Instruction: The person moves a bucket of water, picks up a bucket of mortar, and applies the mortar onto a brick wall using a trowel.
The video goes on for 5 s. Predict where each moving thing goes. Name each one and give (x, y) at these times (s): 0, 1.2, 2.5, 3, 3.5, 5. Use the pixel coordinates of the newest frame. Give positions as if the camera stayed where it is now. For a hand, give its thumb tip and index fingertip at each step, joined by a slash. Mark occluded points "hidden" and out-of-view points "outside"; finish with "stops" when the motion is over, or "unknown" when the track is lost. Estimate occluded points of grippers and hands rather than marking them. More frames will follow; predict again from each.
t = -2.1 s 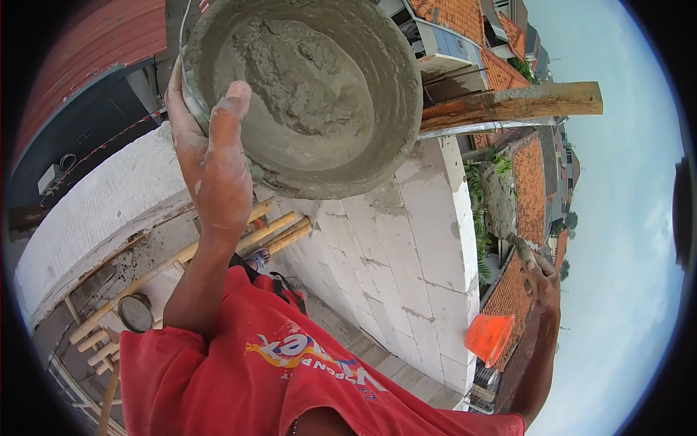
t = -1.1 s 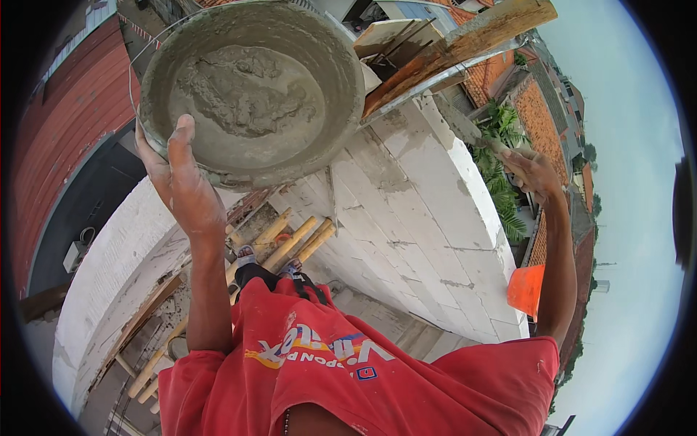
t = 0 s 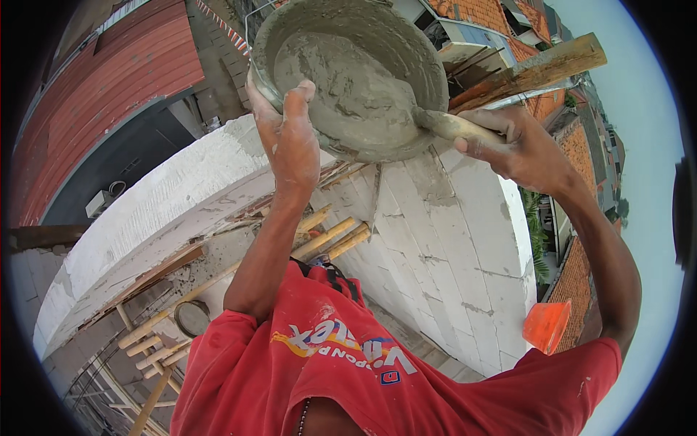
grey mortar bucket: (348, 78) (348, 73) (350, 86) (351, 77) (382, 65) (349, 69)
wooden-handled trowel: (412, 112) (450, 93) (537, 145) (552, 133) (574, 183) (496, 113)
left hand: (305, 82)/(272, 54) (288, 65)/(268, 52) (283, 90)/(258, 70) (296, 88)/(277, 63) (342, 40)/(328, 15) (299, 63)/(289, 47)
right hand: (459, 143)/(464, 135) (515, 131)/(496, 124) (563, 150)/(559, 157) (579, 140)/(577, 150) (610, 225)/(600, 213) (555, 144)/(531, 136)

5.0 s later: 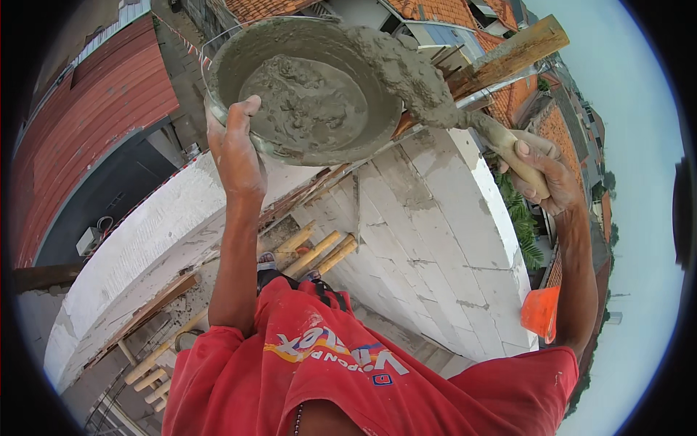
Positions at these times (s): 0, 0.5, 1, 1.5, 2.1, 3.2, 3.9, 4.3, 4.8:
wooden-handled trowel: (455, 114) (525, 186) (492, 103) (494, 146) (466, 114) (465, 125) (480, 140) (468, 135) (475, 160)
left hand: (254, 95)/(245, 78) (241, 105)/(230, 90) (244, 105)/(233, 87) (230, 103)/(232, 87) (224, 92)/(229, 75) (229, 93)/(232, 77) (230, 93)/(233, 79) (232, 92)/(233, 74) (230, 94)/(235, 81)
right hand: (520, 136)/(495, 131) (560, 199)/(551, 201) (509, 93)/(509, 99) (518, 153)/(513, 157) (478, 129)/(482, 126) (467, 159)/(477, 140) (481, 171)/(488, 155) (471, 161)/(479, 148) (485, 171)/(481, 173)

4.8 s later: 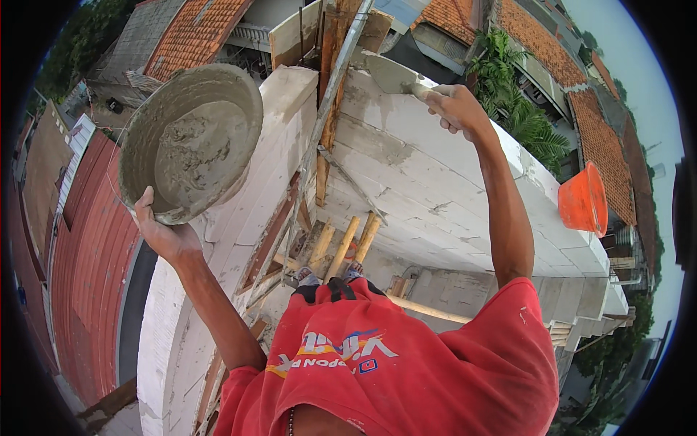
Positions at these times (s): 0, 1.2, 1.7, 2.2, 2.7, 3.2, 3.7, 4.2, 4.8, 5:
grey mortar bucket: (192, 143) (203, 126) (195, 133) (192, 132) (191, 140) (196, 144) (197, 148) (200, 144) (203, 126) (202, 124)
wooden-handled trowel: (408, 85) (358, 60) (251, 126) (254, 139) (239, 87) (421, 98) (465, 77) (384, 19) (472, 107) (368, 59)
left hand: (145, 188)/(145, 175) (162, 144)/(151, 126) (161, 145)/(149, 127) (149, 144)/(146, 127) (143, 167)/(143, 154) (143, 187)/(144, 174) (143, 196)/(144, 180) (145, 194)/(146, 179) (148, 152)/(142, 140) (153, 140)/(145, 125)
right hand: (424, 90)/(425, 93) (441, 114)/(436, 76) (286, 122)/(283, 102) (286, 118)/(292, 119) (287, 57)/(291, 60) (490, 103)/(469, 99) (503, 69)/(494, 72) outside/(407, 2) (535, 105)/(521, 102) (444, 74)/(437, 52)

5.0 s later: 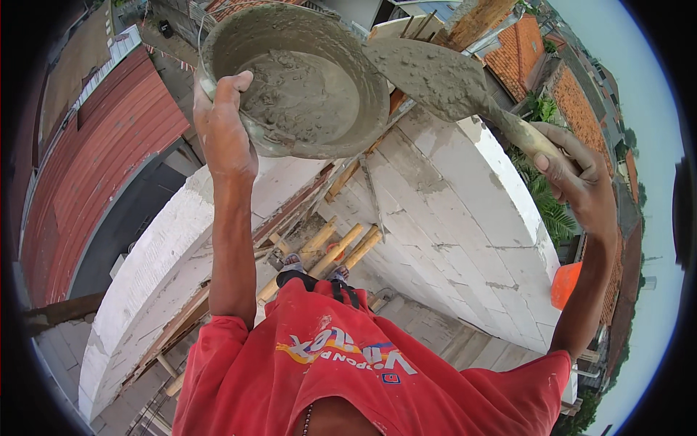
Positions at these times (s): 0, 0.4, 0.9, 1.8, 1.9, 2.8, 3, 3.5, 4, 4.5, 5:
grey mortar bucket: (294, 82) (293, 86) (281, 88) (272, 103) (270, 106) (270, 100) (288, 88) (297, 94) (288, 91) (272, 92) (272, 97)
wooden-handled trowel: (479, 105) (346, 93) (337, 97) (532, 175) (536, 165) (548, 120) (567, 159) (378, 84) (346, 123) (331, 109) (421, 84)
left hand: (235, 72)/(230, 52) (250, 84)/(241, 59) (231, 87)/(226, 67) (196, 121)/(201, 105) (195, 124)/(201, 109) (205, 116)/(204, 98) (226, 83)/(221, 68) (254, 84)/(247, 57) (247, 86)/(237, 61) (215, 87)/(216, 68) (195, 115)/(202, 99)
right hand: (538, 154)/(534, 128) (389, 109)/(386, 84) (398, 96)/(389, 100) (579, 191)/(565, 187) (578, 175)/(566, 174) (585, 130)/(581, 140) (617, 181)/(606, 184) (419, 105)/(423, 68) (387, 116)/(388, 119) (392, 107)/(384, 107) (513, 105)/(484, 99)

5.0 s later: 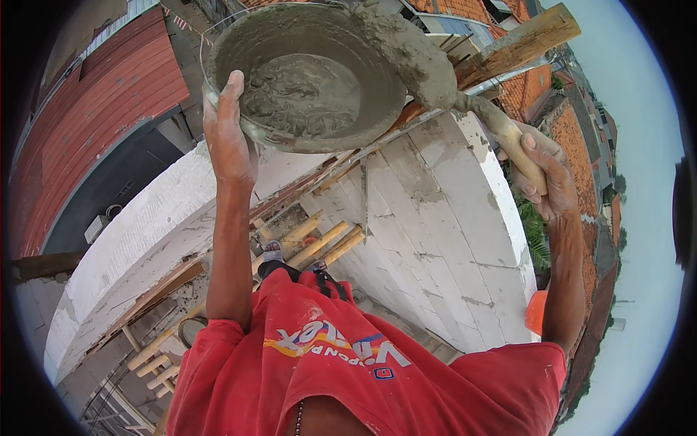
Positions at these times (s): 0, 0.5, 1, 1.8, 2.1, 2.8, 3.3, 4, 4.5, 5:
grey mortar bucket: (306, 78) (304, 90) (304, 89) (313, 76) (310, 76) (309, 75) (305, 79) (309, 80) (338, 82) (338, 82)
wooden-handled trowel: (452, 98) (536, 196) (505, 102) (470, 118) (489, 123) (472, 125) (495, 181) (337, 106) stops
left hand: (225, 78)/(231, 64) (218, 87)/(222, 72) (210, 96)/(221, 77) (213, 76)/(226, 59) (208, 76)/(219, 60) (212, 76)/(224, 58) (215, 81)/(224, 65) (212, 80)/(218, 71) (169, 68)/(183, 62) outside
right hand: (530, 134)/(503, 123) (575, 214)/(562, 212) (538, 92)/(536, 101) (485, 126)/(483, 139) (490, 146)/(497, 139) (480, 150)/(486, 142) (499, 215)/(495, 206) (431, 109)/(390, 108) (506, 142)/(499, 140) (483, 99)/(491, 106)

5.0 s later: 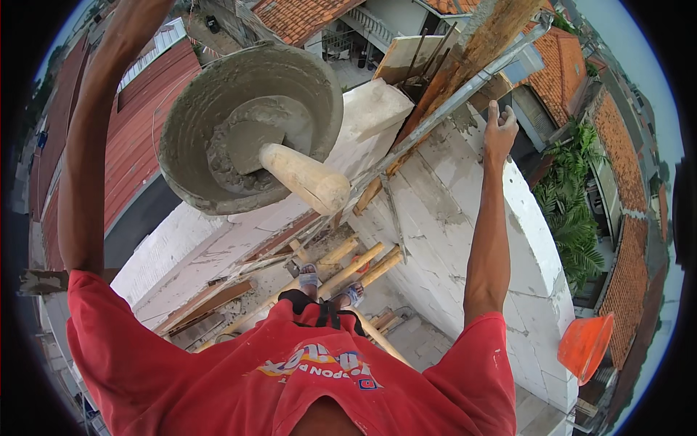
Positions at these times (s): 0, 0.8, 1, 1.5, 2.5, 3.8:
orange plastic bucket: (585, 347) (585, 347) (585, 347) (585, 347) (585, 347) (588, 324)
left hand: (181, 6)/outside (423, 49)/(412, 51) (412, 50)/(408, 43) (409, 48)/(405, 43) outside (169, 141)/(182, 132)
right hand: (494, 99)/(508, 104) (486, 98)/(500, 94) (486, 99)/(500, 94) (486, 99)/(501, 96) (502, 104)/(515, 103) (602, 349)/(601, 347)

